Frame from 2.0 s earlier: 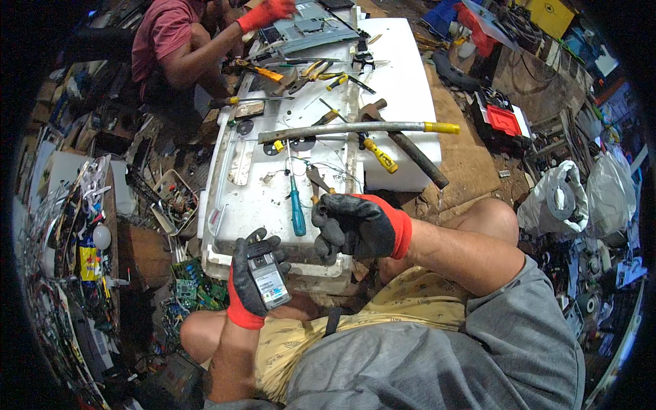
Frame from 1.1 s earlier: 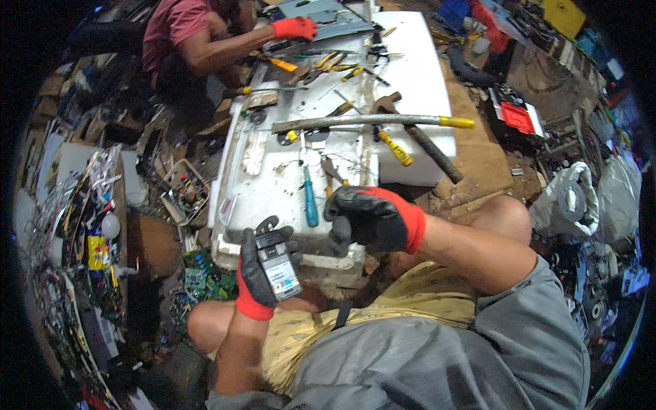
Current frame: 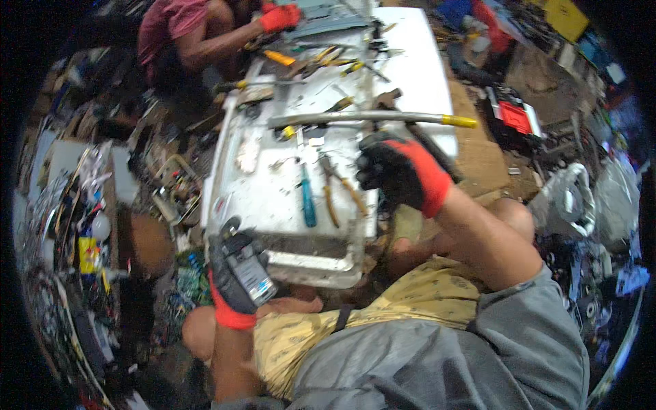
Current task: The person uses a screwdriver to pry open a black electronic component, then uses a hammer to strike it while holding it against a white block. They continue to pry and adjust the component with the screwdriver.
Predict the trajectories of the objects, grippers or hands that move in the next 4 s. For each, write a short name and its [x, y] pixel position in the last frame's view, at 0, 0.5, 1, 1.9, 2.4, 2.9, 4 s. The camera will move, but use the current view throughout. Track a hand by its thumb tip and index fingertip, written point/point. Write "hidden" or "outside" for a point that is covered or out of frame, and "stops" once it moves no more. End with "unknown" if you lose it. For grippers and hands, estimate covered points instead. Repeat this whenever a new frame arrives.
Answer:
black handheld electronic device with label: [248, 270] [258, 270] [258, 251] [267, 257] [241, 267] [235, 267] [267, 170]
teal-handled screwdriver: [305, 184] [305, 184] [305, 184] [305, 184] [305, 184] [298, 181] [331, 155]
left hand: [207, 242]/[230, 221] [229, 231]/[250, 223] [237, 212]/[265, 210] [260, 220]/[266, 202] [245, 256]/[232, 227] [249, 266]/[228, 240] [281, 180]/[271, 157]
right hand: [374, 148]/[359, 149] [547, 106]/[535, 99] [491, 164]/[489, 163] [505, 184]/[502, 179] [327, 223]/[315, 196] [299, 220]/[302, 200] [352, 171]/[356, 159]

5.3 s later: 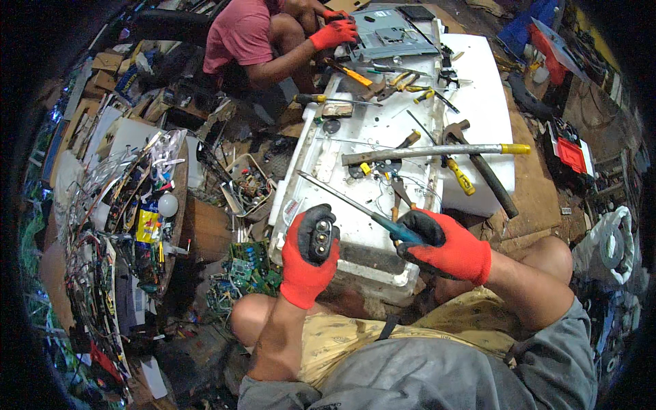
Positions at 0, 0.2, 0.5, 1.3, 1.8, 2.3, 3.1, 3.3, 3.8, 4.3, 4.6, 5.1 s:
black handheld electronic device with label: [321, 239] [324, 246] [315, 249] [306, 245] [302, 252] [308, 251] [334, 253] [317, 248] [299, 235] [289, 231] [295, 225] [292, 230]
teal-handled screwdriver: [373, 215] [370, 223] [370, 222] [369, 224] [366, 229] [368, 228] [359, 224] [351, 229] [357, 217] [347, 219] [345, 235] [345, 235]
black and yellow screwdriver: [424, 96] [424, 96] [424, 96] [424, 96] [424, 96] [424, 96] [424, 96] [424, 96] [424, 96] [424, 96] [423, 108] [417, 141]
left hand: [335, 238]/[326, 211] [331, 243]/[322, 217] [327, 246]/[316, 218] [315, 239]/[307, 210] [256, 221]/[299, 207] [259, 222]/[304, 205] [291, 248]/[329, 212] [279, 244]/[319, 215] [268, 221]/[299, 204] [254, 221]/[285, 200] [288, 219]/[296, 197] [313, 252]/[309, 224]
right hand: [406, 252]/[400, 234] [403, 255]/[396, 238] [403, 256]/[396, 238] [405, 257]/[397, 237] [405, 261]/[396, 242] [388, 271]/[386, 259] [362, 266]/[361, 263] [365, 264]/[363, 258] [376, 249]/[367, 226] [371, 238]/[357, 216] [424, 115]/[421, 103] [412, 92]/[409, 87]

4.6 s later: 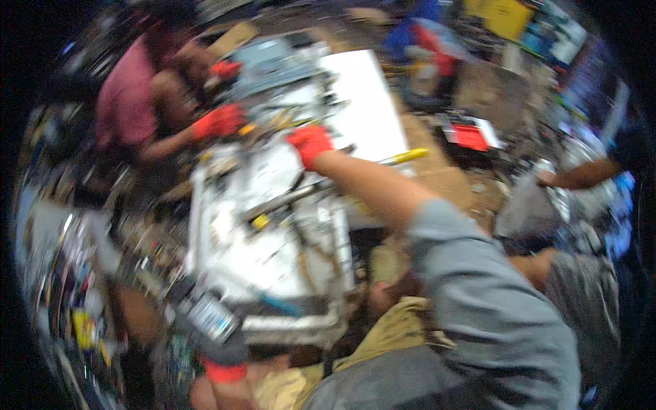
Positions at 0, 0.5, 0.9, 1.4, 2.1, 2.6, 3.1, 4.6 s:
black handheld electronic device with label: [203, 311] [202, 316] [203, 314] [204, 318] [208, 318] [216, 319] [216, 319] [216, 329]
black and yellow screwdriver: [289, 158] [288, 197] [289, 240] [295, 336] [294, 340] [300, 339] [303, 344] [309, 357]
left hand: [194, 307]/[195, 283] [229, 330]/[215, 305] [171, 319]/[190, 287] [173, 323]/[192, 288] [176, 321]/[198, 288] [192, 327]/[210, 297] [193, 328]/[212, 301] [193, 352]/[207, 302]
right hand: [297, 156]/[292, 144] [282, 136]/[278, 131] [293, 256]/[279, 235] [311, 352]/[285, 329] [310, 352]/[282, 334] [308, 343]/[300, 340] [314, 350]/[306, 341] [312, 353]/[308, 356]

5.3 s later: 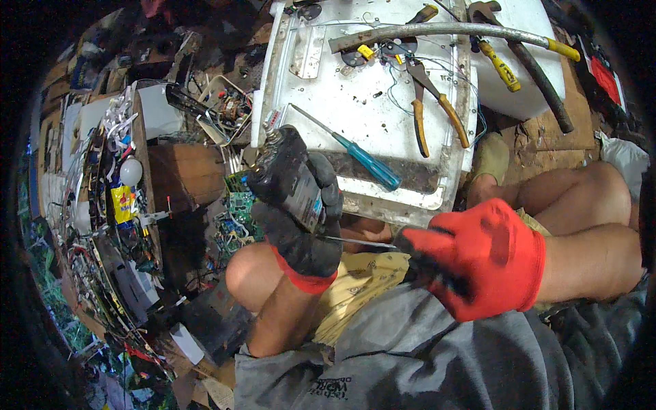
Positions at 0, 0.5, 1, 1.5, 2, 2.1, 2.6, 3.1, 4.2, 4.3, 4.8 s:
black handheld electronic device with label: [291, 184] [298, 156] [299, 155] [307, 153] [319, 149] [319, 148] [328, 147] [331, 151] [339, 150] stops
black and yellow screwdriver: [406, 249] [426, 205] [422, 189] [422, 185] [418, 176] [419, 177] [414, 176] [410, 169] [409, 177] [407, 176] [401, 180]
left hand: [240, 208]/[287, 139] [255, 162]/[292, 119] [259, 157]/[291, 120] [270, 151]/[300, 124] [288, 144]/[318, 128] [290, 143]/[319, 126] [297, 143]/[335, 135] [306, 144]/[335, 128] [311, 143]/[344, 139] [311, 143]/[344, 139] [314, 143]/[348, 143]
right hand: [438, 278]/[416, 251] [446, 220]/[453, 203] [438, 200]/[438, 177] [434, 197]/[431, 166] [439, 193]/[419, 163] [439, 197]/[419, 169] [432, 193]/[422, 170] [422, 184]/[420, 166] [419, 198]/[415, 175] [419, 198]/[414, 174] [415, 202]/[403, 177]

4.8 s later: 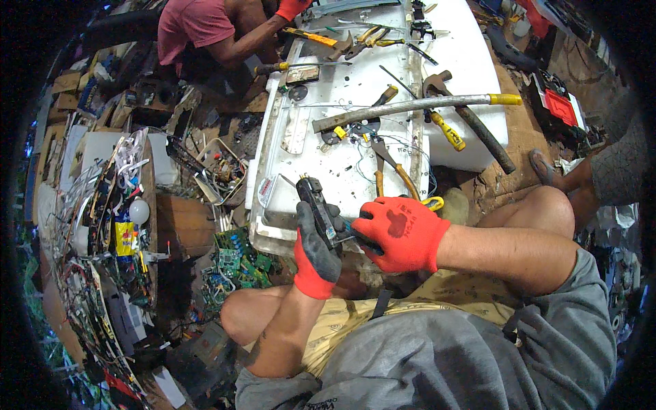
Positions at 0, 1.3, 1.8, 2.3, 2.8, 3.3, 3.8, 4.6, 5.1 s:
black handheld electronic device with label: [319, 212] [323, 212] [318, 209] [293, 199] [262, 203] [266, 206] [265, 207] [279, 209] [286, 218]
black and yellow screwdriver: [364, 234] [361, 238] [360, 218] [397, 295] [368, 238] [370, 242] [369, 246] [373, 245] [379, 253]
left hand: [298, 207]/[324, 207] [302, 208]/[334, 205] [296, 204]/[329, 202] [263, 198]/[289, 175] [228, 204]/[258, 181] [228, 210]/[264, 182] [232, 209]/[262, 180] [262, 221]/[285, 180] [274, 234]/[292, 190]
right hand: [376, 249]/[365, 231] [375, 249]/[346, 230] [366, 218]/[350, 205] [374, 255]/[362, 257] [383, 257]/[358, 218] [385, 261]/[364, 231] [383, 261]/[359, 232] [387, 251]/[373, 262] [383, 251]/[368, 253]

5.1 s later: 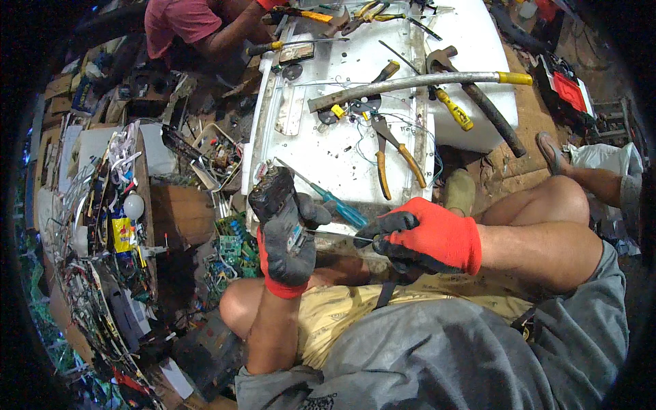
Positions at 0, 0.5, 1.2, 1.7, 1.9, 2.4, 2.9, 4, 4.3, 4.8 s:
black handheld electronic device with label: [279, 207] [288, 205] [265, 204] [267, 211] [274, 209] [265, 199] [271, 201] [285, 195] [288, 194] [301, 194]
black and yellow screwdriver: [381, 242] [380, 244] [375, 233] [379, 247] [380, 247] [371, 223] [373, 214] [380, 205] stops
left hand: [266, 225]/[286, 176] [272, 219]/[293, 174] [239, 217]/[269, 164] [257, 229]/[284, 182] [261, 221]/[289, 179] [246, 210]/[274, 167] [255, 208]/[278, 170] [275, 200]/[287, 166] [283, 199]/[292, 166] [299, 199]/[304, 166]
right hand: [385, 241]/[370, 242] [393, 259]/[371, 229] [385, 237]/[363, 229] [387, 251]/[375, 246] [387, 255]/[380, 251] [384, 242]/[376, 215] [392, 231]/[390, 208] [384, 216]/[381, 191] [395, 217]/[384, 196] [386, 217]/[386, 202]

